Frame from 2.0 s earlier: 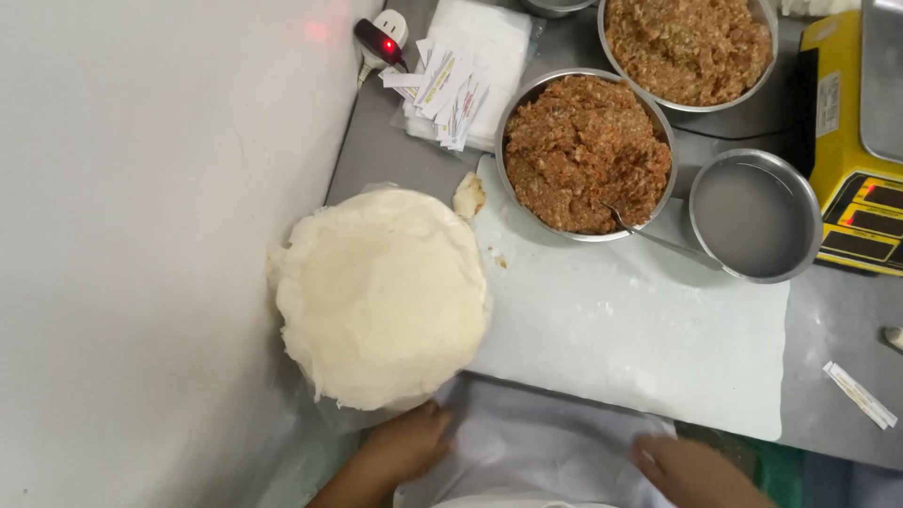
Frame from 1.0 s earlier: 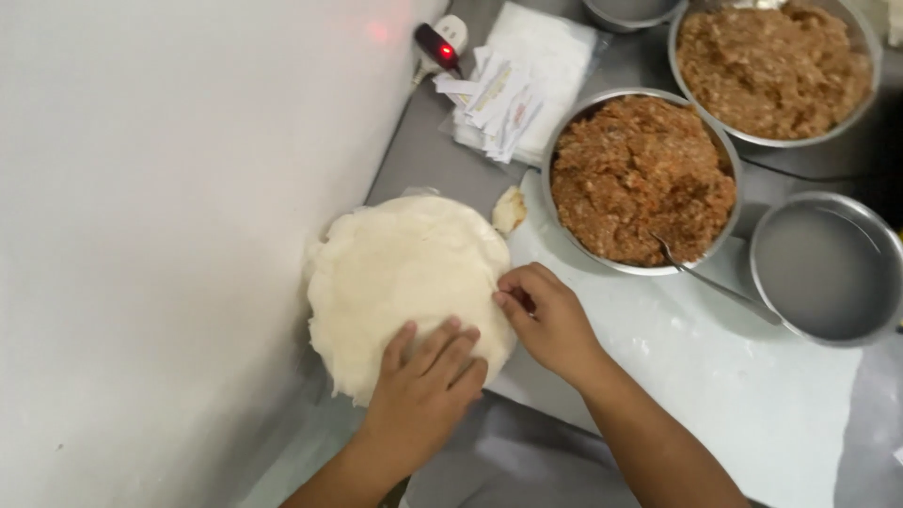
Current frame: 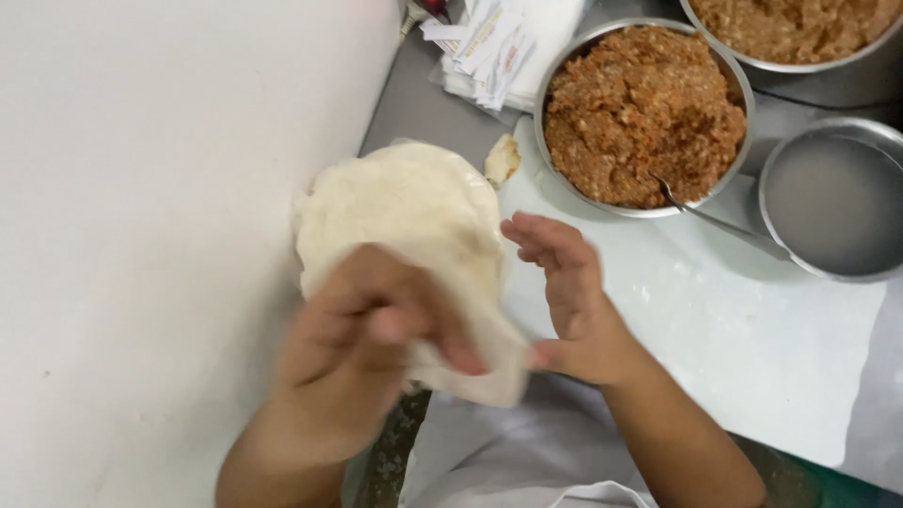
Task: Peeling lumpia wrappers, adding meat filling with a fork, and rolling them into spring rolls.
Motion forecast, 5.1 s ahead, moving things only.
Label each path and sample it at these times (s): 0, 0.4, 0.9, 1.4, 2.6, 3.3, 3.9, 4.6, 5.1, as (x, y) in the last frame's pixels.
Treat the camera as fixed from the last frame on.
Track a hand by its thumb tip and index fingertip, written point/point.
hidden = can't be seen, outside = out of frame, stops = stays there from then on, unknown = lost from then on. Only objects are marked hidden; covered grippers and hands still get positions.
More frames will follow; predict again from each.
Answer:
thin white lumpia wrapper: (459, 325) (639, 344) (642, 345) (589, 295) (687, 414) (751, 464) (812, 348) (669, 317) (653, 316)
left hand: (390, 315)/(428, 333) (581, 313)/(547, 271) (531, 326)/(531, 311) (451, 328)/(452, 291) (636, 414)/(642, 403) (678, 455)/(693, 437) (667, 350)/(708, 341) (638, 388)/(623, 332) (595, 290)/(594, 265)
right hand: (528, 370)/(537, 230) (667, 359)/(670, 339) (696, 347)/(704, 327) (598, 349)/(595, 322) (701, 423)/(693, 417) (727, 479)/(710, 463) (834, 376)/(776, 348) (694, 402)/(670, 367) (684, 326)/(668, 303)

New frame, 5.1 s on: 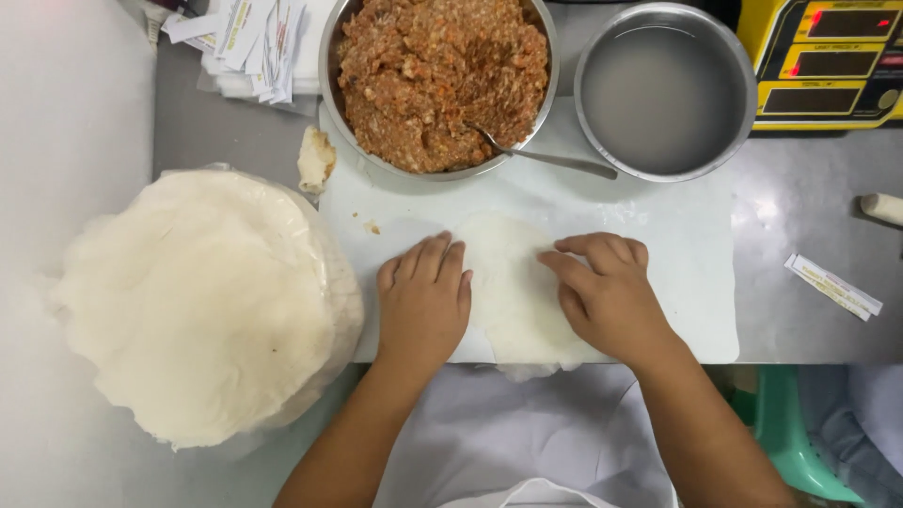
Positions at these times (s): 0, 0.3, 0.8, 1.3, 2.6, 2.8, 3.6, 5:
thin white lumpia wrapper: (514, 289) (498, 278) stops
metal fork: (542, 157) (542, 157) (542, 157) (542, 157) (549, 80) (539, 98) (574, 343) (608, 155)
left hand: (469, 273)/(461, 246) (519, 377)/(526, 349) (525, 360)/(536, 337) (519, 358)/(535, 337) (501, 339)/(509, 354) (508, 339)/(511, 355) (500, 370)/(509, 378) (500, 357)/(505, 376)
right hand: (568, 279)/(546, 261) (661, 183)/(661, 150) (507, 308)/(493, 255) (488, 260)/(470, 212) (629, 90)/(603, 120) (595, 99)/(594, 138) (583, 338)/(617, 354) (612, 134)/(658, 181)

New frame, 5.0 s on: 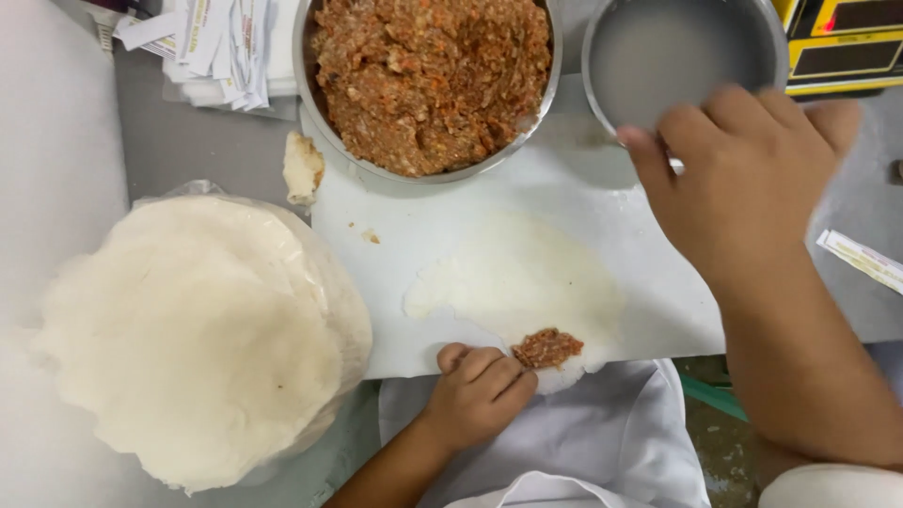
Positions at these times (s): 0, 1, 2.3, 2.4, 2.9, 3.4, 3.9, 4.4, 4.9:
metal fork: (621, 138) (615, 305) (568, 136) stops
left hand: (516, 362)/(524, 382) (515, 371)/(524, 384) (536, 331)/(527, 301) (535, 344)/(529, 311) (533, 328)/(515, 307) (497, 338)/(499, 315) (482, 333)/(494, 312) (466, 327)/(479, 316) (473, 327)/(484, 321)
right hand: (625, 115)/(678, 166) (628, 301)/(664, 314) (543, 328)/(537, 300) (545, 336)/(539, 315) (549, 324)/(548, 290) (608, 322)/(583, 288) (601, 330)/(573, 300) (560, 330)/(530, 304) (562, 326)/(536, 304)

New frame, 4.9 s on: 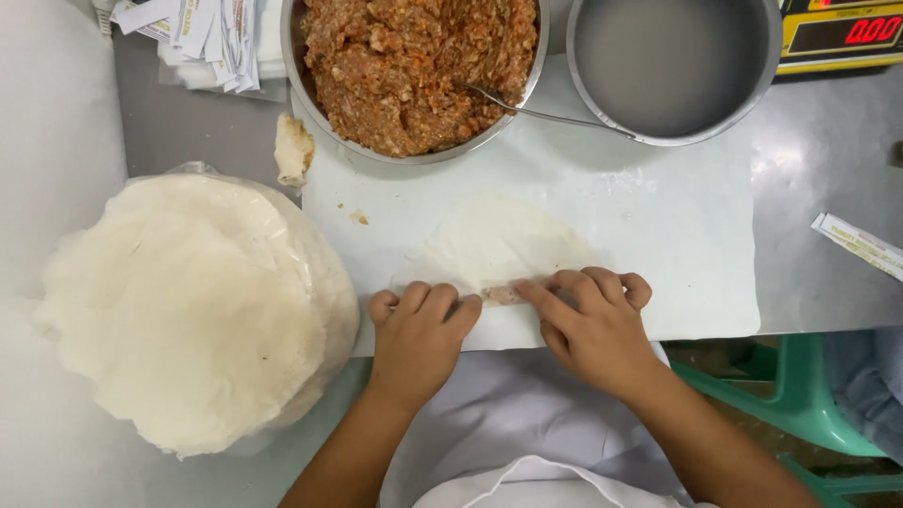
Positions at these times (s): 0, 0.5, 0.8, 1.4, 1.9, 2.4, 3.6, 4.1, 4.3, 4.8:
thin white lumpia wrapper: (504, 257) (516, 248) (521, 247) (503, 233) (515, 266) (525, 255) (504, 248) stops
left hand: (458, 310)/(470, 304) (511, 307)/(515, 299) (508, 317)/(525, 305) (501, 317)/(515, 299) (500, 318)/(503, 299) (495, 316)/(498, 312) (513, 310)/(521, 309) (511, 311)/(517, 309) (510, 309)/(515, 306) (503, 305)/(512, 303)
right hand: (547, 310)/(522, 287) (546, 312)/(520, 283) (544, 313)/(523, 284) (512, 318)/(477, 263) (495, 237)/(472, 193) (603, 287)/(591, 286) (555, 264)/(528, 251) (539, 220)/(537, 222) (537, 243)/(522, 228) (544, 264)/(513, 221)

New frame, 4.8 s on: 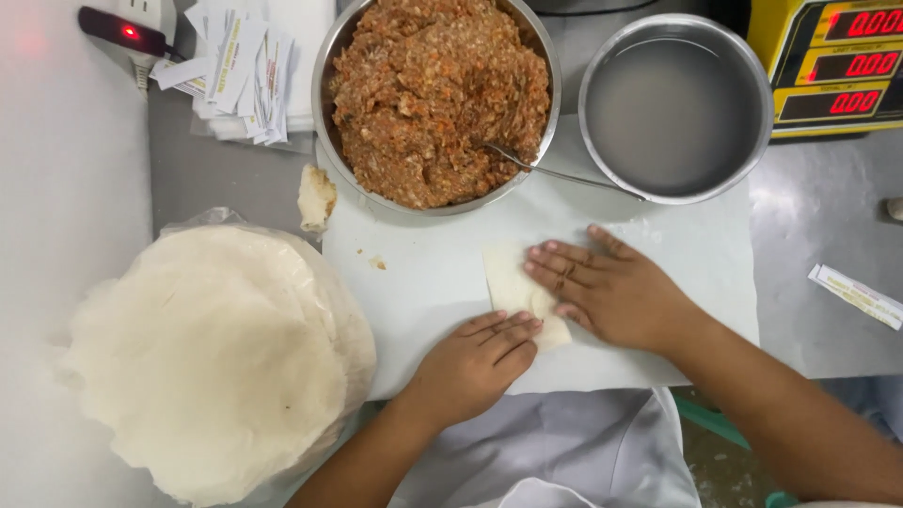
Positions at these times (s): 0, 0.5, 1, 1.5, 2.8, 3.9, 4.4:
left hand: (521, 348)/(530, 347) (514, 347)/(526, 347) (515, 344)/(526, 342) (514, 345)/(527, 344) (515, 350)/(523, 346) (506, 314)/(502, 300) (509, 297)/(511, 280)
right hand: (558, 307)/(528, 265) (656, 193)/(649, 158) (563, 314)/(533, 277) (543, 309)/(511, 262) (547, 341)/(536, 324) (547, 303)/(532, 290) (535, 291)/(534, 274)

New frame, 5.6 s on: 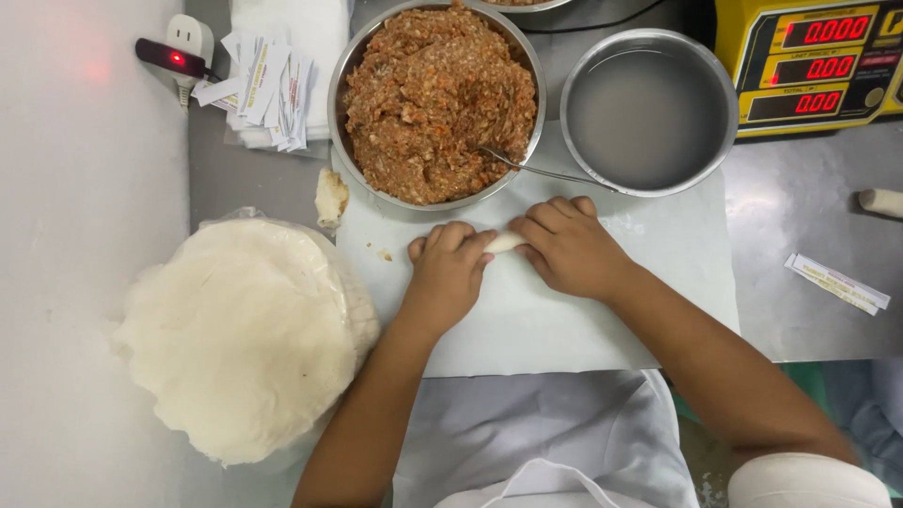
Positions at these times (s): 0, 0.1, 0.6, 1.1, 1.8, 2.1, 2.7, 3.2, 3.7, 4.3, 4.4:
thin white lumpia wrapper: (504, 241) (496, 238) (496, 228) (524, 364) (693, 246) stops
thin white lumpia wrapper: hidden hidden hidden hidden (242, 336) (242, 336) (269, 349) (280, 365) (278, 401) (566, 437) (557, 424)
left hand: (488, 255)/(493, 238) (483, 244)/(485, 229) (483, 243)/(487, 220) (509, 384)/(515, 354) (353, 388)/(315, 342) (290, 400)/(299, 391) (302, 386)/(305, 391) (218, 390)/(213, 387) (223, 449)/(232, 434) (481, 409)/(500, 400) (483, 385)/(505, 378)
right hand: (517, 247)/(515, 232) (521, 243)/(519, 235) (508, 238)/(501, 215) (535, 373)/(530, 351) (637, 289)/(639, 263) (542, 319)/(527, 298) (374, 377)/(345, 351) (351, 366)/(316, 358) (369, 447)/(353, 339) (648, 416)/(607, 402) (653, 386)/(618, 372)

